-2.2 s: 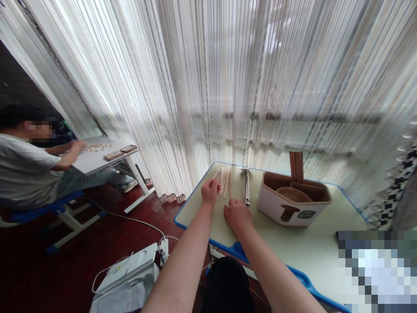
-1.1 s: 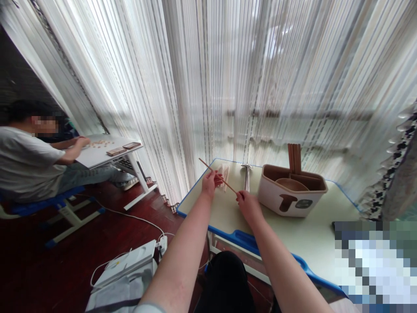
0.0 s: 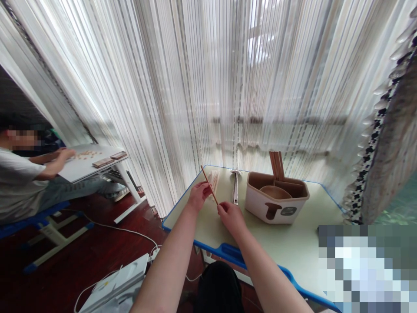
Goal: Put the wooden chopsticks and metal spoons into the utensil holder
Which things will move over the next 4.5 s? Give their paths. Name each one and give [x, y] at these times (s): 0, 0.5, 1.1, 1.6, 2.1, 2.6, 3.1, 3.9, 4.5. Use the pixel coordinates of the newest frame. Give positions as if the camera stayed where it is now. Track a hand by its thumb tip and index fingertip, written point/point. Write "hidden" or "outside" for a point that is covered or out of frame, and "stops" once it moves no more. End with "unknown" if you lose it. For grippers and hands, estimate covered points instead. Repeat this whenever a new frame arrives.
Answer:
brown wooden chopstick: [210, 187] [213, 192] [245, 171] [278, 147] [287, 144] [285, 149] [284, 158] [285, 164] [283, 167]
left hand: [209, 185]/[209, 183] [210, 185]/[210, 182] [248, 159]/[245, 156] [285, 137]/[280, 134] [297, 134]/[291, 132] [294, 142]/[289, 140] [295, 143]/[291, 143] [289, 144]/[287, 144] [286, 151]/[284, 149]
right hand: [220, 206]/[218, 209] [219, 206]/[217, 208] [248, 189]/[245, 190] [288, 169]/[283, 169] [292, 163]/[286, 162] [289, 167]/[284, 166] stops

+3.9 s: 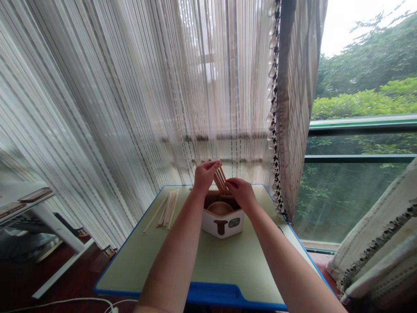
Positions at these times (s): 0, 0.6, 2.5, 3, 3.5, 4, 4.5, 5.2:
metal slotted spoon: [180, 211] [180, 211] [180, 211] [180, 211] [179, 217] [180, 214] [177, 215] [176, 218]
left hand: [221, 163]/[221, 162] [219, 169]/[219, 166] [164, 200]/[168, 201] [173, 203]/[183, 205] [173, 202]/[181, 206] [172, 199]/[181, 204] [187, 208]/[185, 209] [185, 212]/[182, 212]
right hand: [227, 183]/[225, 182] [225, 184]/[223, 183] [184, 226]/[182, 219] [187, 228]/[184, 223] [185, 229]/[184, 229] [185, 225]/[185, 221] [184, 231]/[183, 220] [183, 235]/[183, 228]

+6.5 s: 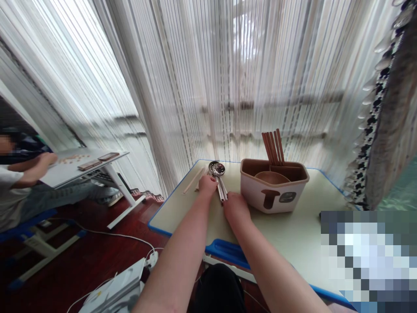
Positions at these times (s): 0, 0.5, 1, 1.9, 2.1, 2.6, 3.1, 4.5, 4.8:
metal slotted spoon: [222, 182] [224, 183] [224, 183] [225, 184] [225, 183] [226, 182] [228, 183] [220, 170] [222, 170]
right hand: [227, 201]/[227, 201] [227, 202]/[230, 198] [228, 201]/[227, 195] [227, 200]/[230, 201] [228, 199]/[231, 202] [230, 193]/[230, 200] [233, 194]/[234, 197] [226, 191]/[225, 190] [226, 191]/[223, 191]

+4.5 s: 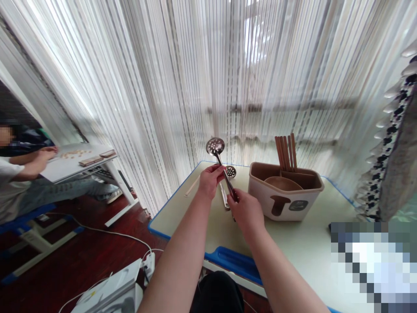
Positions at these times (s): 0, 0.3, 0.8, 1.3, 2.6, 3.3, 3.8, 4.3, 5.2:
metal slotted spoon: [224, 173] [226, 172] [219, 171] [244, 157] [320, 148] [316, 157] [315, 160] [307, 160] [306, 165]
left hand: [224, 167]/[222, 166] [223, 165]/[224, 164] [220, 165]/[219, 161] [256, 133]/[252, 128] [350, 128]/[336, 127] [343, 139]/[330, 135] [345, 141]/[340, 139] [329, 152]/[324, 150] [324, 160]/[323, 158]
right hand: [231, 196]/[230, 194] [231, 196]/[228, 195] [226, 197]/[222, 194] [254, 189]/[247, 178] [332, 166]/[323, 163] [321, 167]/[314, 165] [316, 173]/[309, 175] [367, 155]/[353, 152] [369, 163]/[355, 158]

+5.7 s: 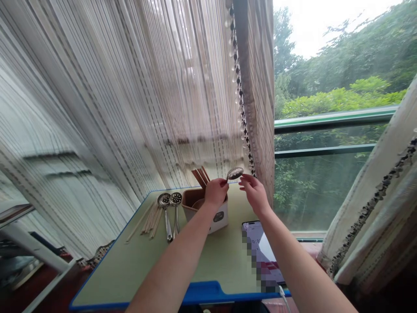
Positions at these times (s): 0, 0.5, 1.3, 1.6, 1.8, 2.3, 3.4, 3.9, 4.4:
metal slotted spoon: [166, 215] [166, 215] [166, 215] [166, 215] [166, 215] [163, 216] [164, 219] [163, 215] [154, 218]
left hand: [228, 184]/[229, 182] [229, 185]/[229, 183] [189, 184]/[189, 180] [149, 196]/[148, 188] [143, 208]/[142, 201] [148, 214]/[148, 208] [151, 216]/[149, 216] [147, 214]/[145, 214] [146, 211]/[149, 214]
right hand: [243, 180]/[241, 175] [241, 172]/[240, 168] [233, 185]/[235, 177] [172, 207]/[172, 201] [155, 222]/[155, 216] [165, 230]/[166, 228] [166, 227]/[166, 225] [167, 224]/[168, 226] [158, 228]/[158, 225]

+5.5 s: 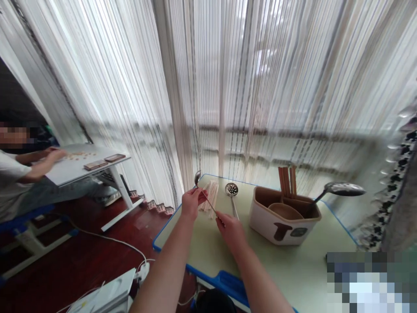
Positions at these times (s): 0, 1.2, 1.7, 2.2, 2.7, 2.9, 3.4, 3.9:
metal slotted spoon: [208, 201] [312, 190] [334, 185] [325, 183] [310, 195] [303, 195] [288, 192] [286, 194]
left hand: [203, 187]/[203, 189] [333, 167]/[328, 169] [361, 169]/[355, 171] [351, 169]/[347, 167] [323, 187]/[322, 185] [314, 191]/[314, 190] [291, 189]/[289, 191] [289, 193]/[286, 191]
right hand: [219, 219]/[214, 212] [360, 213]/[348, 205] outside/[411, 145] [411, 161]/[402, 149] [357, 182]/[352, 173] [347, 188]/[341, 178] [312, 188]/[305, 177] [318, 194]/[312, 179]

